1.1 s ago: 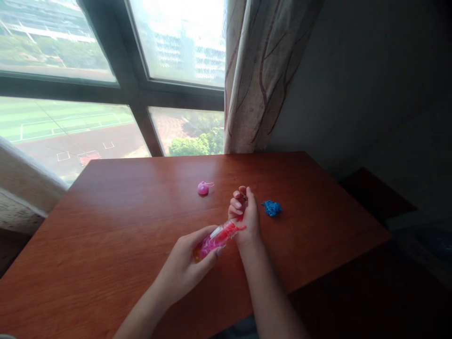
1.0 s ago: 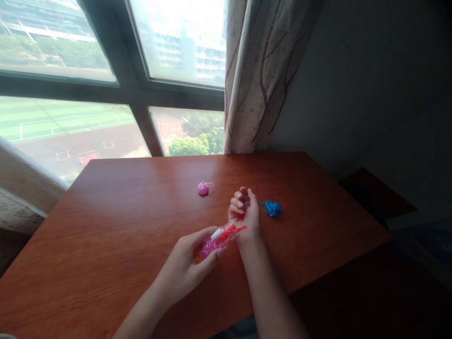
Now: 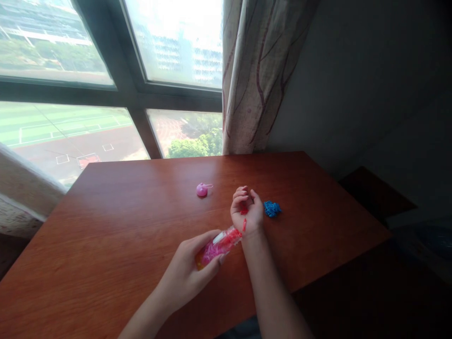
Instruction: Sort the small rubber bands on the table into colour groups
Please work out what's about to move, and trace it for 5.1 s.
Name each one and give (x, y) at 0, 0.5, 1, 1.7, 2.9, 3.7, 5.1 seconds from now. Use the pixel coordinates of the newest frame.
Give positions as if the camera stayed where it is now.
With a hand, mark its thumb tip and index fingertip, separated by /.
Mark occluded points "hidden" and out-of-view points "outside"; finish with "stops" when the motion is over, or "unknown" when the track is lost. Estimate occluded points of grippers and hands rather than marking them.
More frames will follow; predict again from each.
small clear plastic bottle: (218, 247) (216, 242) (209, 241) (208, 241) (211, 242) (207, 240) (207, 237)
bunch of red rubber bands: (236, 232) (234, 225) (228, 222) (227, 222) (218, 237) (211, 232) (213, 231)
left hand: (224, 254)/(226, 236) (222, 248)/(225, 228) (219, 245)/(219, 225) (218, 245)/(219, 227) (215, 248)/(219, 226) (217, 242)/(218, 224) (214, 242)/(215, 222)
right hand: (248, 189)/(249, 189) (250, 188)/(248, 191) (240, 193)/(238, 189) (237, 204)/(234, 190) (209, 211)/(194, 206) (199, 204)/(187, 191) (215, 228)/(201, 211)

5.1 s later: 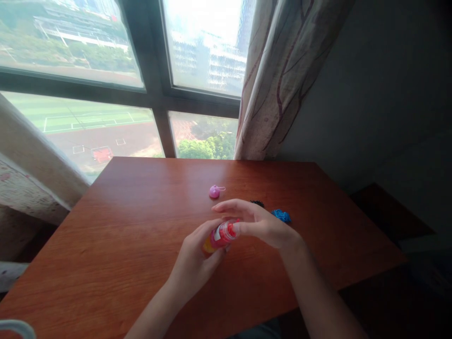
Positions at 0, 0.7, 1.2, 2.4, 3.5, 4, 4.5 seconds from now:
right hand: (231, 229)/(218, 211) (246, 243)/(229, 247) (252, 252)/(228, 247) (249, 246)/(230, 233) (241, 200)/(253, 199) (247, 201)/(250, 202) (240, 201)/(245, 205)

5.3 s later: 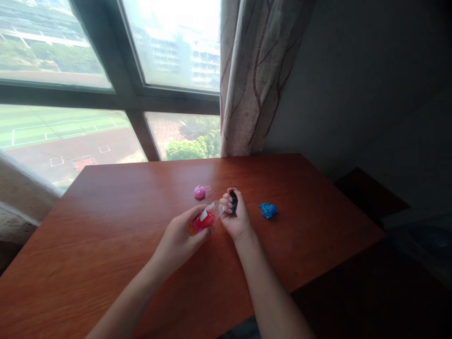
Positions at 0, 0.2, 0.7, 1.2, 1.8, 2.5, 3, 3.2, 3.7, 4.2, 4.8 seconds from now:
small clear plastic bottle: (206, 218) (209, 221) (210, 221) (214, 227) (220, 232) stops
bunch of red rubber bands: (206, 220) (207, 224) (207, 225) (210, 232) (217, 237) stops
bunch of black rubber bands: (234, 202) (235, 204) (238, 204) (245, 204) (256, 205) (248, 202) (245, 203) (245, 204) (243, 205) (240, 204) (239, 205)
left hand: (212, 226)/(214, 213) (211, 231)/(214, 218) (210, 232)/(214, 219) (214, 237)/(219, 224) (218, 243)/(225, 228) (217, 241)/(223, 226) (219, 241)/(224, 227) (218, 241)/(224, 227) (218, 241)/(222, 231) stops
right hand: (231, 188)/(230, 191) (234, 190)/(232, 194) (238, 191)/(237, 196) (246, 192)/(246, 198) (257, 191)/(259, 197) (251, 189)/(253, 197) (247, 189)/(249, 196) (247, 189)/(248, 196) (246, 190)/(247, 192) (240, 191)/(240, 186) (239, 190)/(238, 190)

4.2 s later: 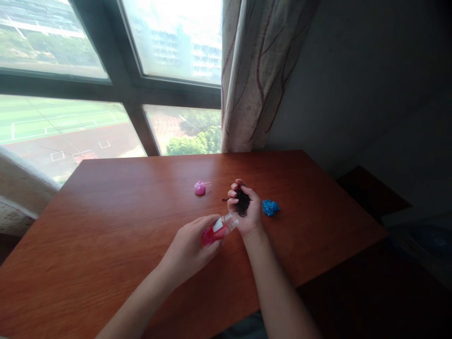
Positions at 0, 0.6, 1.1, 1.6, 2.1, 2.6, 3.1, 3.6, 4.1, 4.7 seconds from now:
bunch of black rubber bands: (242, 202) (240, 202) (242, 201) (237, 204) (235, 206) (234, 205) (237, 204) (237, 205) (234, 209) (227, 215)
left hand: (218, 239)/(223, 228) (217, 239)/(223, 230) (216, 236)/(221, 227) (220, 232)/(224, 221) (215, 237)/(221, 230) (221, 232)/(224, 220) stops
right hand: (241, 188)/(241, 183) (240, 187)/(239, 186) (248, 175)/(245, 189) (245, 179)/(239, 195) (241, 180)/(235, 196) (243, 183)/(237, 196) (241, 184)/(240, 192) (241, 186)/(238, 189) (233, 202)/(234, 194) (226, 211)/(229, 200)

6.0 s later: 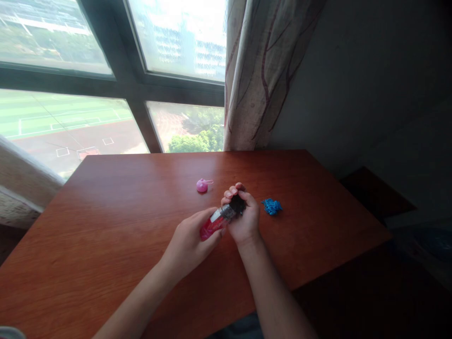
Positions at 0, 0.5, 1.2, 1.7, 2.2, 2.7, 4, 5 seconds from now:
bunch of black rubber bands: (237, 205) (238, 206) (231, 215) (234, 212) (234, 212) (240, 212) (239, 213) (241, 209)
left hand: (219, 230)/(225, 215) (219, 230)/(225, 216) (219, 230)/(224, 217) (219, 230)/(224, 217) (220, 230)/(224, 216) (219, 234)/(223, 224) (219, 237)/(225, 227) (220, 234)/(225, 221)
right hand: (238, 192)/(240, 188) (245, 192)/(241, 188) (229, 207)/(235, 192) (235, 201)/(237, 195) (241, 191)/(240, 189) stops

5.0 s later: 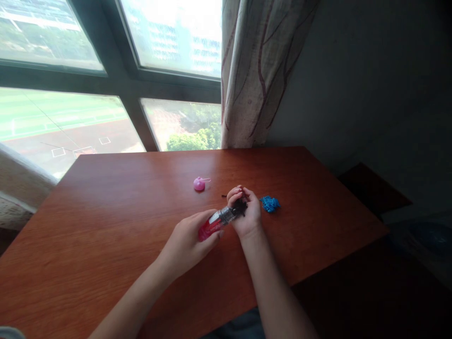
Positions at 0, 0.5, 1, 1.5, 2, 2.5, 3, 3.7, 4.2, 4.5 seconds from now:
bunch of black rubber bands: (239, 207) (245, 205) (243, 207) (240, 208) (239, 208) (236, 206) (231, 208) (224, 215) (228, 211) (229, 210)
left hand: (218, 232)/(223, 219) (220, 238)/(225, 227) (218, 237)/(224, 225) (219, 233)/(222, 223) (219, 234)/(220, 228) (218, 232)/(221, 225) stops
right hand: (241, 187)/(244, 187) (250, 188)/(252, 186) (248, 186)/(251, 187) (248, 186)/(249, 189) (247, 184)/(247, 188) (236, 183)/(234, 190) (238, 194)/(232, 191) (220, 205)/(227, 198) (234, 204)/(233, 194) (239, 192)/(234, 193)

